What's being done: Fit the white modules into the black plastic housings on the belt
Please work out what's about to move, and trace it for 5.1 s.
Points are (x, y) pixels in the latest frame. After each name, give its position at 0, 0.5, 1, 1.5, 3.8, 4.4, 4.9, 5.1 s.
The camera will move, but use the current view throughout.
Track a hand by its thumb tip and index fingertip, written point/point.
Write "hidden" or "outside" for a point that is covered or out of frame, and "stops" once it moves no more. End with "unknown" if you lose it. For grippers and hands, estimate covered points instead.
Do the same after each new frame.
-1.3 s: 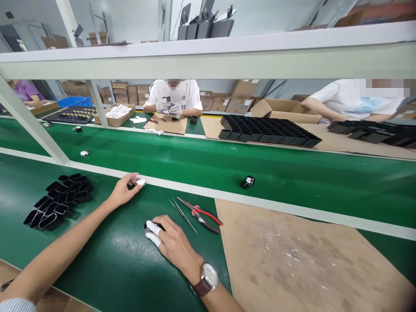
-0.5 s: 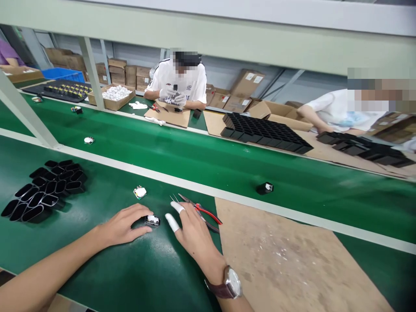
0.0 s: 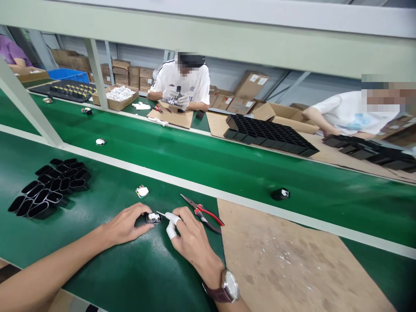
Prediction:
black housing with white module fitted: (153, 218) (155, 218) (157, 221) (161, 220) (198, 182) stops
white plug module: (100, 141) (100, 141) (100, 141) (100, 141) (151, 169) (121, 190) stops
black plastic housing: hidden hidden hidden hidden hidden hidden (79, 191) (101, 202)
metal tweezers: (166, 217) (166, 219) (167, 221) (171, 208) (183, 211) stops
left hand: (150, 225)/(151, 214) (151, 227)/(153, 214) (151, 227)/(153, 213) (151, 227)/(158, 228) (150, 172)/(150, 161) (86, 190)/(80, 185) (82, 194)/(80, 197) (100, 209)/(101, 211)
right hand: (175, 220)/(165, 215) (174, 224)/(168, 231) (175, 225)/(169, 231) (179, 214)/(170, 208) unknown

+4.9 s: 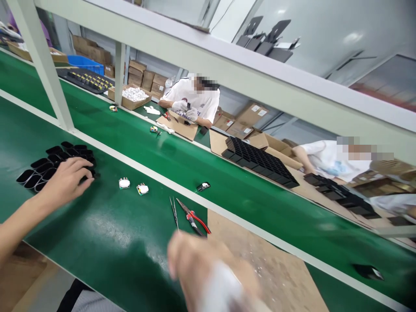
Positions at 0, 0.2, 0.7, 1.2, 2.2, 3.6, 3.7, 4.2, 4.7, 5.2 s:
white plug module: (142, 189) (142, 189) (140, 212) (152, 215) (159, 215) (158, 216) (158, 216) (158, 216) (158, 216) (150, 209)
black plastic housing: (90, 174) (110, 188) (127, 204) (133, 207) (145, 207) (149, 211) stops
left hand: (93, 178)/(89, 180) (109, 194)/(108, 196) (130, 206)/(133, 206) (136, 217)/(143, 203) (144, 218)/(155, 196) (145, 215)/(161, 198) (145, 216)/(161, 199) (147, 218)/(162, 201) (151, 223)/(161, 204) (146, 216)/(158, 197)
right hand: (158, 248)/(154, 249) (142, 196)/(146, 182) (151, 215)/(152, 198) (180, 226)/(174, 217) (159, 227)/(161, 206) (166, 225)/(160, 213) (166, 225)/(160, 214) (165, 225)/(159, 217) (163, 226)/(158, 218) (177, 217)/(176, 204)

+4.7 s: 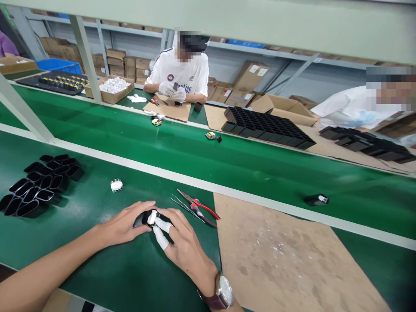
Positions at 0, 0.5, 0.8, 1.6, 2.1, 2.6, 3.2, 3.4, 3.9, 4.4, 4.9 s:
white plug module: (152, 218) (146, 211) (147, 213) (146, 213) (146, 216) (146, 216) (146, 215) (146, 216) (146, 216) (148, 215) (156, 217)
black plastic housing: (146, 218) (146, 215) (147, 217) (144, 218) (143, 220) (144, 221) (144, 220) (144, 220) (144, 219) (146, 218) (156, 221)
metal tweezers: (185, 206) (176, 201) (168, 211) (156, 214) (154, 216) (155, 216) (156, 215) (162, 209) (183, 213) (183, 213) (173, 207)
left hand: (149, 225)/(156, 202) (143, 219)/(151, 195) (145, 219)/(152, 197) (146, 220)/(154, 200) (147, 223)/(153, 200) (147, 223)/(153, 199) (148, 223)/(153, 199) (146, 225)/(152, 201) (146, 222)/(148, 210) (147, 222)/(148, 211) (149, 222)/(151, 221)
right hand: (160, 227)/(152, 220) (177, 212)/(173, 198) (177, 217)/(168, 208) (168, 219)/(159, 220) (164, 220)/(161, 228) (164, 219)/(155, 218) (163, 219)/(157, 223) (173, 213)/(164, 207) (155, 224)/(147, 216) (156, 225)/(150, 216) (183, 214)/(173, 203)

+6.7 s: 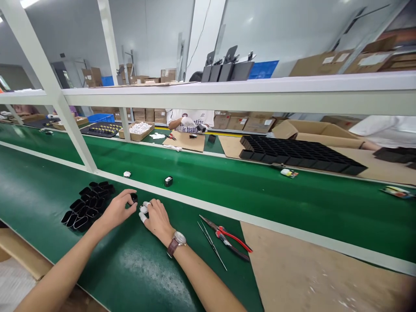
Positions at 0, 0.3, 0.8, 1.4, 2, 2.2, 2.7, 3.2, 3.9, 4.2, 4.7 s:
white plug module: (144, 209) (178, 233) (181, 237) (181, 239) (180, 240) (178, 239) (175, 240) (173, 239) (175, 240) stops
white plug module: (127, 174) (127, 174) (127, 174) (127, 174) (127, 174) (127, 174) (127, 174) (182, 187) (186, 221) stops
black plastic housing: (133, 198) (147, 225) (168, 229) (170, 235) (171, 238) (172, 240) (174, 243) (174, 242) (175, 244) stops
metal tweezers: (212, 244) (212, 244) (212, 244) (212, 244) (212, 244) (212, 244) (212, 244) (206, 229) (216, 240) (202, 232) (184, 241)
left hand: (135, 203)/(130, 207) (151, 236)/(152, 224) (171, 245)/(174, 215) (172, 242)/(179, 219) (173, 243)/(180, 221) (174, 249)/(178, 220) (174, 257)/(178, 222) (184, 190)/(181, 181) (174, 250)/(181, 227) (173, 250)/(179, 230) (172, 249)/(179, 230)
right hand: (144, 213)/(144, 208) (183, 235)/(174, 223) (189, 243)/(183, 228) (190, 246)/(182, 230) (189, 246)/(182, 228) (187, 249)/(183, 235) (194, 241)/(191, 229) (216, 246)/(205, 236) (192, 247)/(184, 231) (219, 246)/(208, 234) (205, 257)/(195, 259)

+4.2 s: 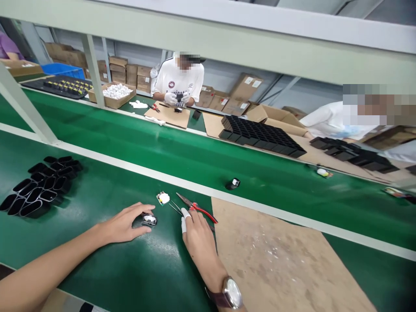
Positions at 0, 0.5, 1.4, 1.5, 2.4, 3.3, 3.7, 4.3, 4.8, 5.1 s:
white plug module: (150, 218) (148, 219) (146, 220) (149, 221) (147, 220) (148, 222) (158, 205) (173, 180) (172, 159) (172, 159)
black plastic housing: (149, 222) (148, 223) (145, 224) (147, 224) (145, 224) (146, 225) (151, 206) (171, 181) (172, 162) (172, 162)
metal tweezers: (177, 209) (160, 221) (158, 223) (168, 220) (160, 222) (174, 212) (174, 212) (185, 205) (185, 205) hidden
left hand: (148, 228)/(155, 208) (147, 227)/(155, 209) (148, 229)/(153, 223) (147, 230)/(154, 224) (147, 228)/(149, 215) (148, 230)/(154, 222) (144, 196)/(144, 199) (153, 180)/(154, 172) (137, 179)/(136, 161) (71, 182)/(63, 178)
right hand: (191, 220)/(183, 210) (178, 234)/(169, 236) (177, 229)/(168, 230) (183, 227)/(174, 223) (177, 233)/(166, 233) (188, 221)/(179, 214) (186, 222)/(176, 212) (193, 220)/(185, 212) (190, 220)/(180, 210) (173, 213)/(172, 203)

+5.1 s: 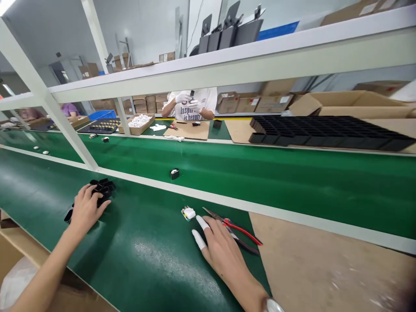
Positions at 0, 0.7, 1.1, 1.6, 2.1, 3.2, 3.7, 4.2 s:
white plug module: (188, 213) (184, 224) (185, 227) (180, 229) (180, 231) (178, 232) (178, 235) (179, 237)
black plastic housing: (101, 198) (168, 220) (171, 221) (171, 226) (172, 228) (173, 231) (177, 237) (178, 240)
left hand: (109, 199)/(103, 196) (175, 230)/(174, 217) (172, 235)/(173, 206) (170, 234)/(175, 210) (171, 234)/(176, 212) (174, 240)/(177, 214) (171, 242)/(179, 213) (171, 244)/(179, 214)
right hand: (199, 229)/(198, 219) (194, 233)/(183, 216) (193, 233)/(186, 216) (188, 238)/(181, 224) (188, 237)/(182, 220) (188, 242)/(180, 240) (182, 243)/(175, 225) (191, 238)/(186, 221)

